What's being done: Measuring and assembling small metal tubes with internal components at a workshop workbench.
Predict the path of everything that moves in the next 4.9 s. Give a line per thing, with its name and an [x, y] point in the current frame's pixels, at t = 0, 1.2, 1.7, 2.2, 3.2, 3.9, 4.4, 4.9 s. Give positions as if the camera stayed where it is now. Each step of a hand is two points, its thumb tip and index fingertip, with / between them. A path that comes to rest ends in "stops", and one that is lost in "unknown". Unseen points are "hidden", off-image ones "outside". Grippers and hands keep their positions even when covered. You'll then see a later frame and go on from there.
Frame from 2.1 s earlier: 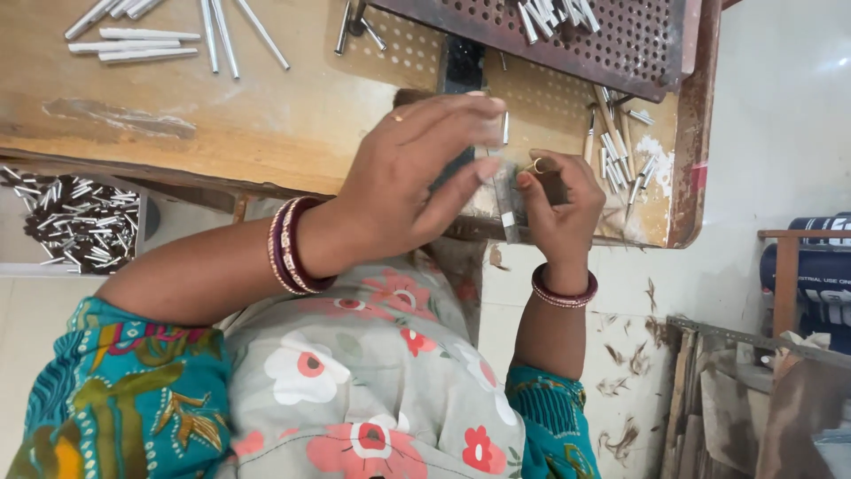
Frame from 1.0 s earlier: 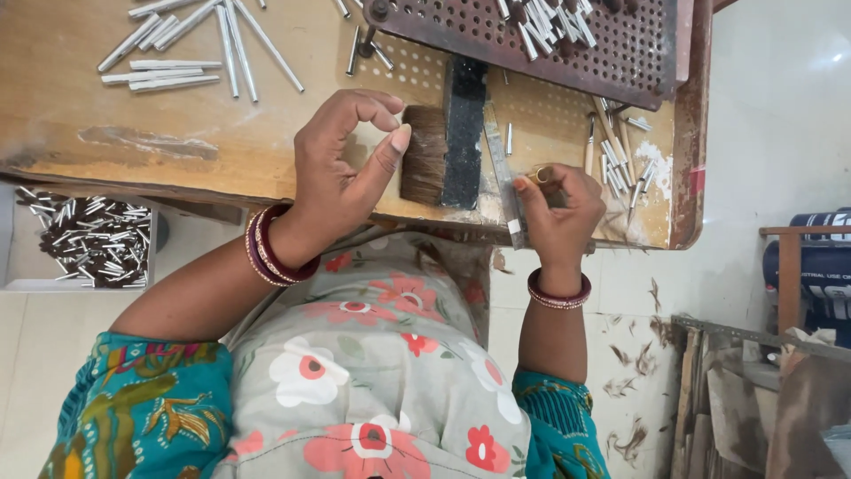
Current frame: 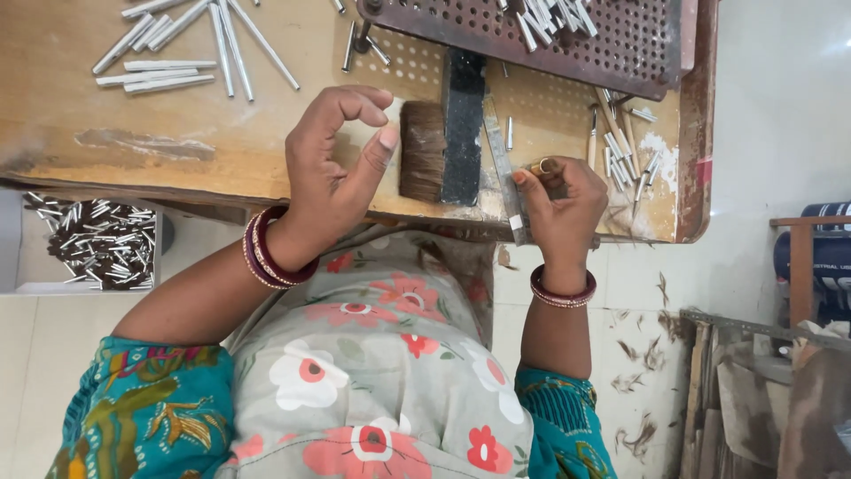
short brass tube: [544, 166] [524, 176] stops
small silver ferrule: hidden hidden hidden hidden [496, 232] [487, 231] [488, 238] [476, 214]
tuft of brown bristles: hidden [527, 220] [530, 226] [563, 229] [516, 227] [518, 235] [501, 233] hidden
left hand: [390, 129]/[376, 122] [514, 219]/[510, 216] [478, 180]/[479, 169] [404, 91]/[407, 85] [463, 234]/[487, 220] [463, 231]/[476, 216] [469, 241]/[480, 229] [477, 226]/[482, 213]
right hand: [516, 170]/[541, 165] [542, 243]/[542, 213] [541, 236]/[545, 223] [574, 238]/[576, 228] [524, 239]/[523, 225] [517, 259]/[535, 217] [489, 321]/[530, 213] [502, 243]/[502, 219]

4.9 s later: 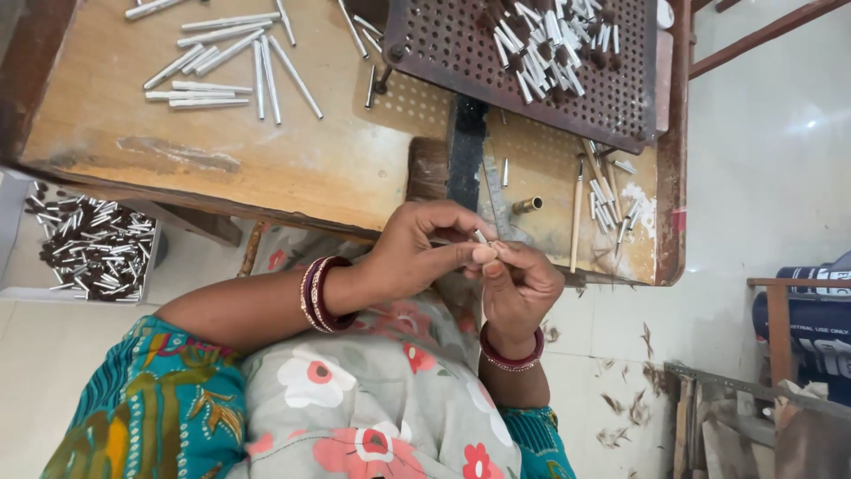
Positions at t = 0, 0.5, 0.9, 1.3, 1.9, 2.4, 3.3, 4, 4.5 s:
thin wooden-handled brush: [577, 216] [554, 236] [485, 239] [506, 240] [557, 175] stops
small silver ferrule: [480, 238] [448, 169] [455, 180] [450, 189] [489, 266] [479, 266] [506, 266] [517, 289] [516, 288]
tuft of brown bristles: hidden hidden hidden [441, 177] hidden hidden [513, 246] [514, 273] [514, 268]
left hand: [482, 248]/[486, 238] [447, 184]/[453, 180] [454, 194]/[452, 198] [457, 203]/[451, 211] [478, 255]/[482, 247] [471, 240]/[470, 249] [498, 272]/[506, 281] [461, 308]/[460, 301] [495, 301]/[489, 289]
right hand: [502, 266]/[502, 245] [557, 249]/[562, 246] [504, 258]/[513, 254] [520, 250]/[526, 245] [486, 279]/[491, 260] [477, 280]/[486, 268] [477, 312]/[486, 297] [524, 302]/[524, 291] [521, 297]/[533, 294]

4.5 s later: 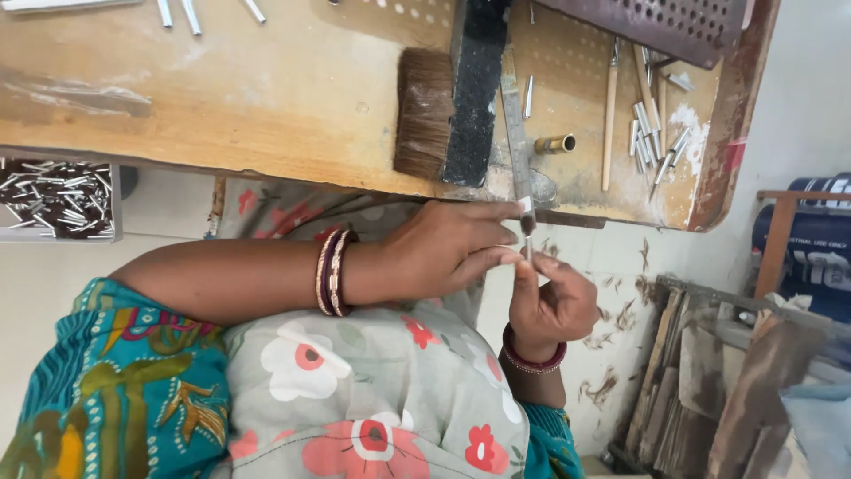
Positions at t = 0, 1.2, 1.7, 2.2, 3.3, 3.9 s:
tuft of brown bristles: hidden [450, 161] [439, 146] hidden hidden hidden
left hand: [503, 264]/[496, 248] [385, 113]/[360, 23] [423, 154]/[411, 141] [482, 194]/[462, 182] [560, 153]/[602, 91] [545, 151]/[601, 84]
right hand: [533, 258]/[548, 255] [438, 150]/[443, 141] [442, 141]/[455, 142] [496, 194]/[520, 189] [590, 144]/[583, 147] [583, 136]/[580, 142]

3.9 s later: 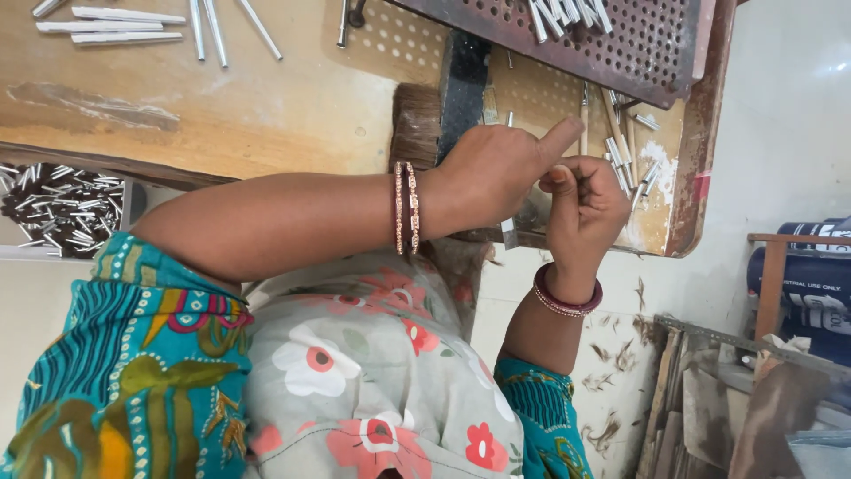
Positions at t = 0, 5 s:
right hand: [560, 163]/[559, 168] [520, 133]/[517, 133]

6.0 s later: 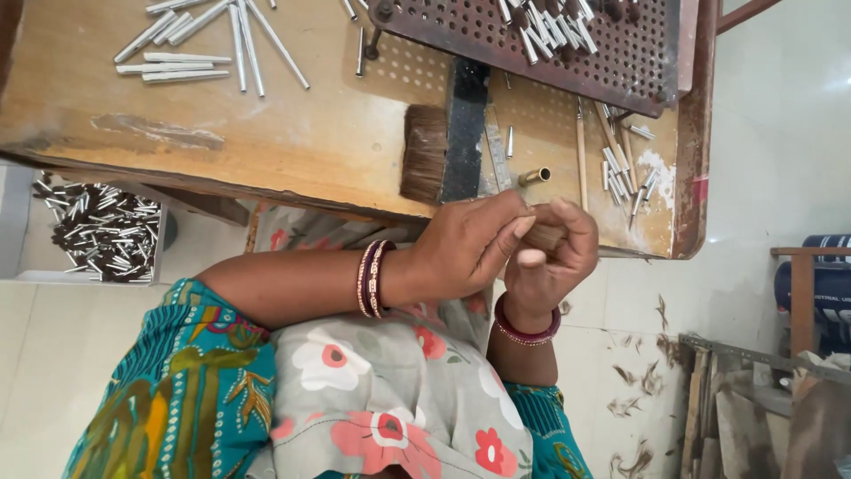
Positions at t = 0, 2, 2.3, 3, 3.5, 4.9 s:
tuft of brown bristles: [540, 229] hidden hidden [503, 242] [498, 254] hidden
right hand: [541, 256]/[551, 214] [380, 247]/[384, 214] [432, 270]/[435, 250] [522, 250]/[515, 239] [495, 256]/[510, 250] [505, 252]/[516, 241]

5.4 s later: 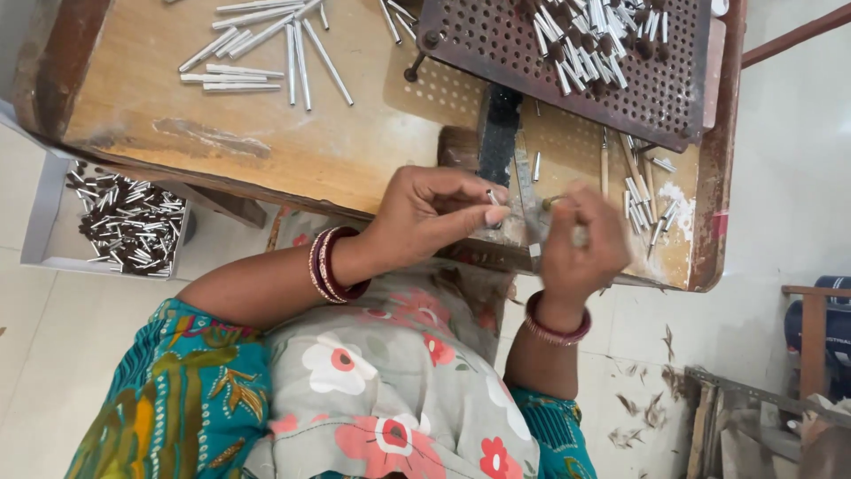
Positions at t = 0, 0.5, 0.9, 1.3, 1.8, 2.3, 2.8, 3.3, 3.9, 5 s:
thin wooden-handled brush: [605, 166] [540, 240] [519, 227] [606, 198] stops
small silver ferrule: [493, 200] [476, 155] [485, 174] [505, 219] [518, 259] [506, 263] [524, 257] [555, 282] [552, 276] hidden
tuft of brown bristles: hidden hidden hidden [501, 206] [510, 218] [518, 230] [525, 241] [556, 265] [547, 258] hidden
left hand: [492, 216]/[499, 207] [476, 174]/[481, 171] [486, 192]/[484, 191] [500, 223]/[511, 215] [510, 242]/[513, 237] [504, 233]/[496, 240] [522, 270]/[507, 266] [499, 314]/[506, 280] [499, 310]/[502, 284] [438, 171]/[424, 116]
right hand: [558, 198]/[567, 188] [546, 252]/[562, 252] [529, 245]/[541, 243] [548, 226]/[570, 216] [512, 272]/[526, 254] [504, 279]/[518, 266] [495, 298]/[506, 289] [557, 291]/[564, 286] [557, 286]/[561, 283] [461, 206]/[469, 200]

